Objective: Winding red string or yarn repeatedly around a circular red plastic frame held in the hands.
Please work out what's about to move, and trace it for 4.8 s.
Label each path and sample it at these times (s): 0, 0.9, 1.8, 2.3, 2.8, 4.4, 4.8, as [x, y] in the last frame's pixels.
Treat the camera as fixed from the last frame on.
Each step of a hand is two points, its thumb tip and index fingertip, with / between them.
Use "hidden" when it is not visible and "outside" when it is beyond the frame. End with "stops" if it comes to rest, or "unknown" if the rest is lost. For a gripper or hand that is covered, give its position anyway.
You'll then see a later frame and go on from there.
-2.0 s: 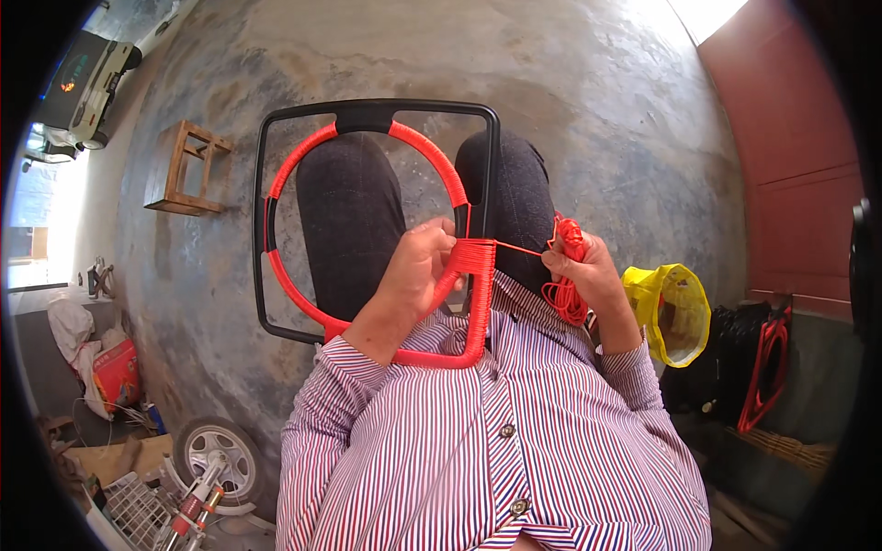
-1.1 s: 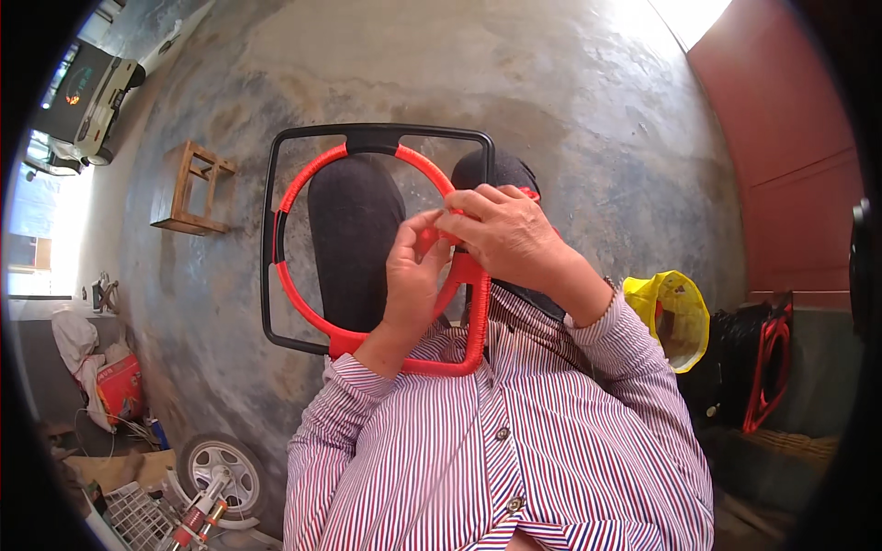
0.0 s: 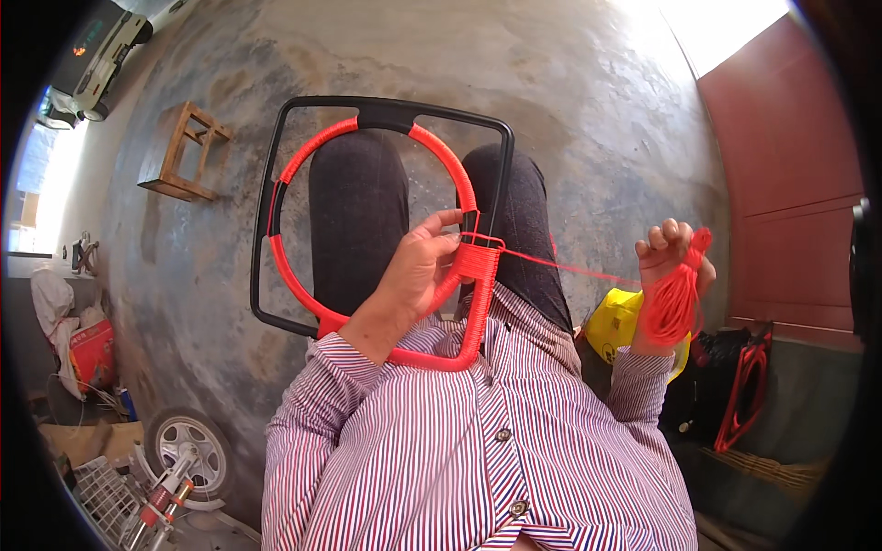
bundle of red string: [675, 292] [605, 254] [533, 299] [509, 277] [481, 235] [676, 269] [540, 269]
left hand: [458, 239]/[471, 222] [455, 230]/[467, 227] [434, 212]/[470, 214] [437, 220]/[451, 218] [468, 264]/[452, 223] [450, 210]/[484, 214] [448, 226]/[481, 219]
right hand: [701, 259]/[681, 241] [602, 233]/[602, 219] [506, 294]/[506, 231] [514, 239]/[528, 173] [475, 246]/[471, 213] [688, 254]/[685, 246] [528, 268]/[525, 255]

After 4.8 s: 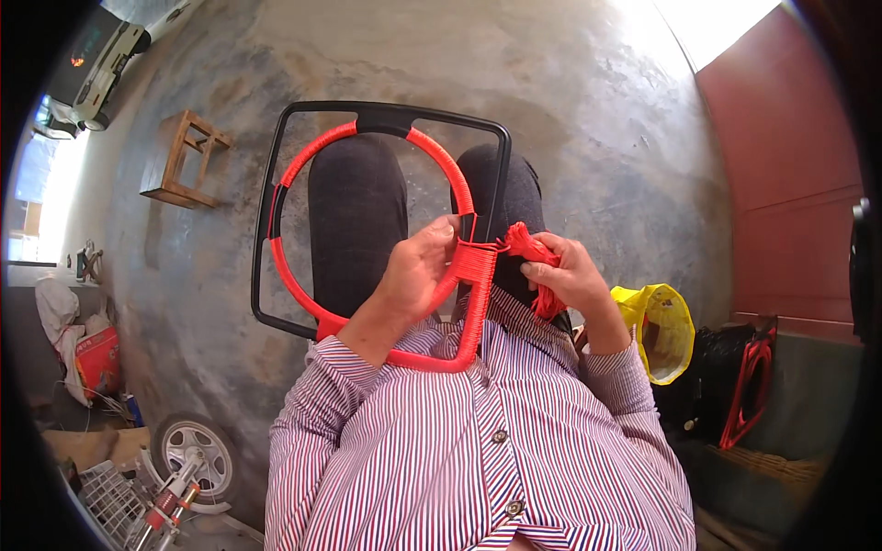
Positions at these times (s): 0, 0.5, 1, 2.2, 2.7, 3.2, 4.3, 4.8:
bundle of red string: [539, 269] [569, 270] [564, 276] [445, 220] [685, 278] [559, 255] [662, 267] [511, 290]
left hand: [445, 228]/[478, 219] [453, 238]/[475, 229] [454, 242]/[460, 239] [459, 249]/[472, 228] [455, 239]/[470, 219] [462, 241]/[465, 233] [446, 213]/[469, 216] [446, 214]/[479, 221]
right hand: [526, 267]/[523, 255] [561, 267]/[561, 267] [557, 277]/[557, 275] [503, 252]/[504, 224] [718, 248]/[709, 235] [535, 244]/[538, 236] [681, 265]/[678, 241] [500, 261]/[501, 204]

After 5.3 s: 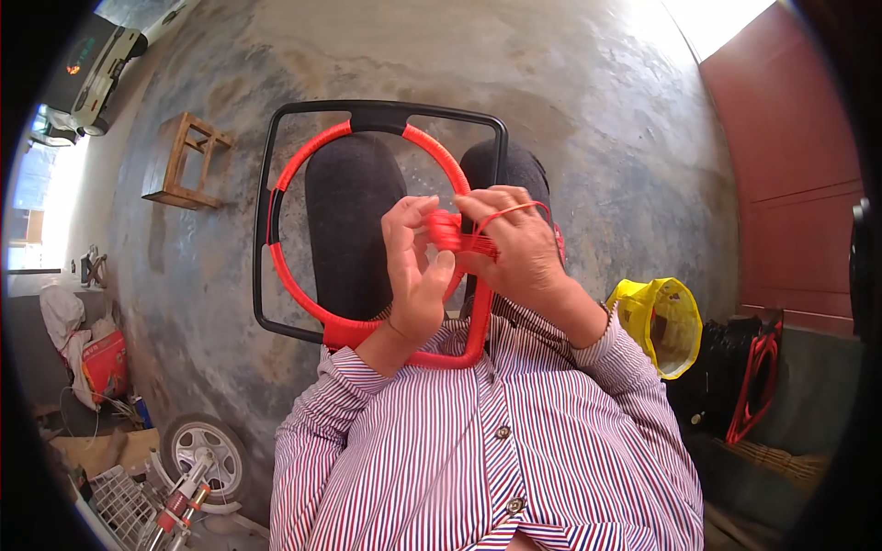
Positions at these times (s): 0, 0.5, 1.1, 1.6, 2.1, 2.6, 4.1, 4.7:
bundle of red string: [458, 234] [513, 267] [656, 251] [559, 259] [559, 276] [509, 197] [541, 262] [557, 252]
left hand: [446, 255]/[436, 204] [416, 220]/[429, 202] [441, 207]/[474, 202] [455, 237]/[481, 221] [454, 236]/[479, 227] [438, 215]/[448, 196] [468, 238]/[474, 227] [461, 234]/[466, 227]
right hand: [474, 242]/[468, 198] [540, 266]/[542, 255] [673, 214]/[668, 216] [529, 239]/[543, 247] [533, 262]/[548, 270] [522, 218]/[516, 180] [532, 244]/[534, 224] [548, 241]/[546, 217]

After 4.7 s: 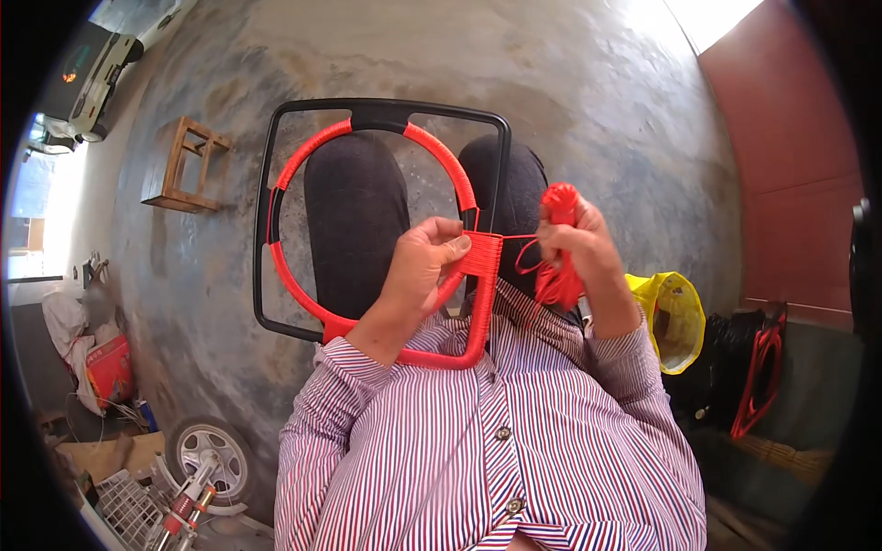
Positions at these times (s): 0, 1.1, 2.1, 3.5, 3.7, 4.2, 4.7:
bundle of red string: [558, 248] [530, 278] [571, 265] [574, 267] [572, 254] [464, 210] [424, 203]
left hand: [462, 231]/[466, 224] [447, 210]/[488, 214] [438, 220]/[444, 202] [449, 235]/[474, 224] [448, 232]/[469, 221] [438, 225]/[435, 203] [456, 237]/[468, 217]
right hand: [549, 237]/[547, 213] [511, 259]/[509, 200] [592, 240]/[593, 240] [551, 258]/[562, 266] [553, 239]/[562, 237] [468, 218]/[463, 184] [498, 244]/[500, 217]

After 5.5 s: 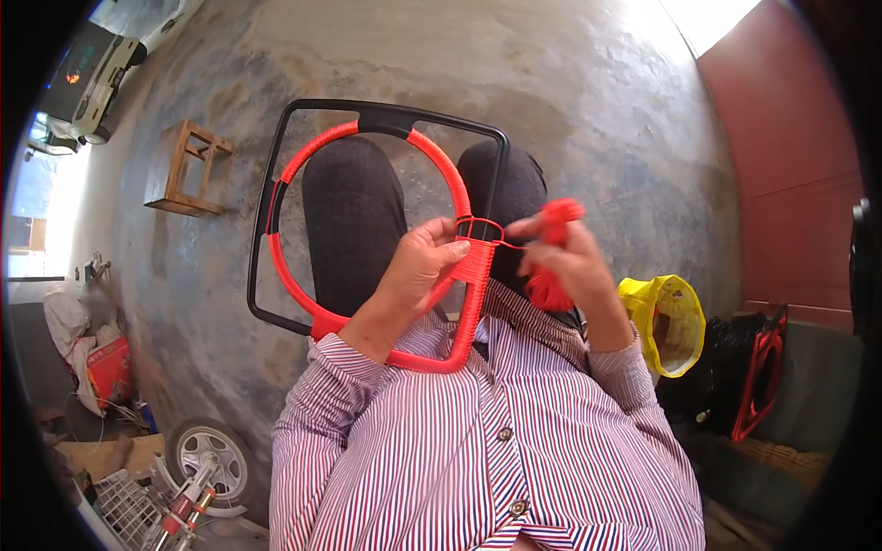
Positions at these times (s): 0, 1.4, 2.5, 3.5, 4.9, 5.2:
bundle of red string: [551, 258] [537, 294] [573, 257] [592, 254] [466, 205] [419, 198]
left hand: [466, 240]/[474, 226] [419, 211]/[473, 216] [436, 229]/[436, 208] [444, 230]/[474, 215] [438, 225]/[437, 204] [461, 240]/[468, 216]
right hand: [547, 242]/[546, 221] [513, 299]/[503, 243] [587, 228]/[592, 228] [577, 231]/[583, 243] [476, 210]/[474, 175] [498, 251]/[502, 225]

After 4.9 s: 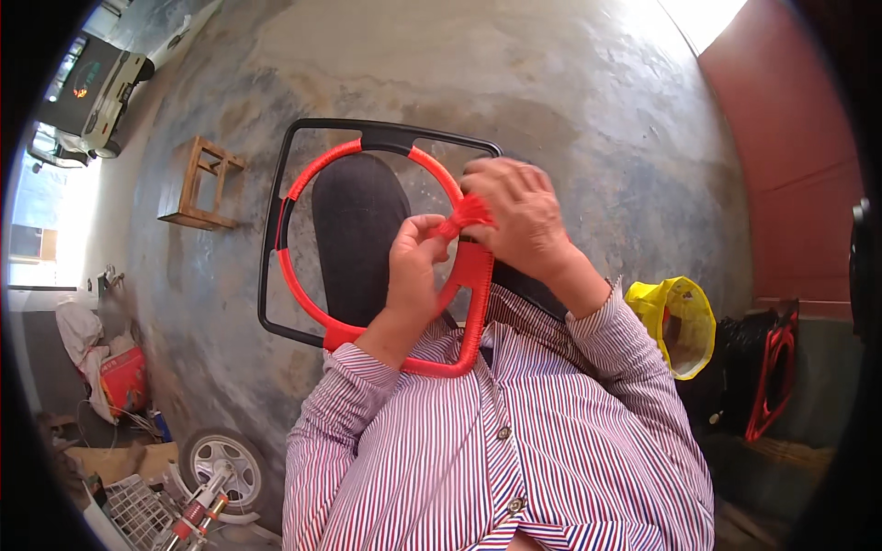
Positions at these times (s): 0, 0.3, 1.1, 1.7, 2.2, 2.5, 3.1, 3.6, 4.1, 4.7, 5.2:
bundle of red string: [469, 215] [423, 210] [650, 260] [582, 258] [735, 243] [710, 248] [511, 261] [478, 208] [679, 245] [562, 255] [567, 286]
left hand: [442, 235]/[442, 215] [465, 250]/[471, 225] [465, 237]/[474, 221] [464, 245]/[464, 239] [449, 224]/[463, 224] [442, 217]/[467, 224] [448, 236]/[460, 220] [453, 253]/[441, 214] [446, 220]/[463, 213] [455, 240]/[482, 227] [456, 239]/[481, 226]
right hand: [478, 220]/[474, 186] [503, 259]/[505, 233] [657, 225]/[656, 214] [565, 243]/[571, 227] [757, 214]/[750, 220] [733, 225]/[726, 220] [522, 234]/[526, 183] [494, 224]/[495, 196] [690, 199]/[679, 197] [533, 233]/[542, 241] [544, 268]/[557, 275]

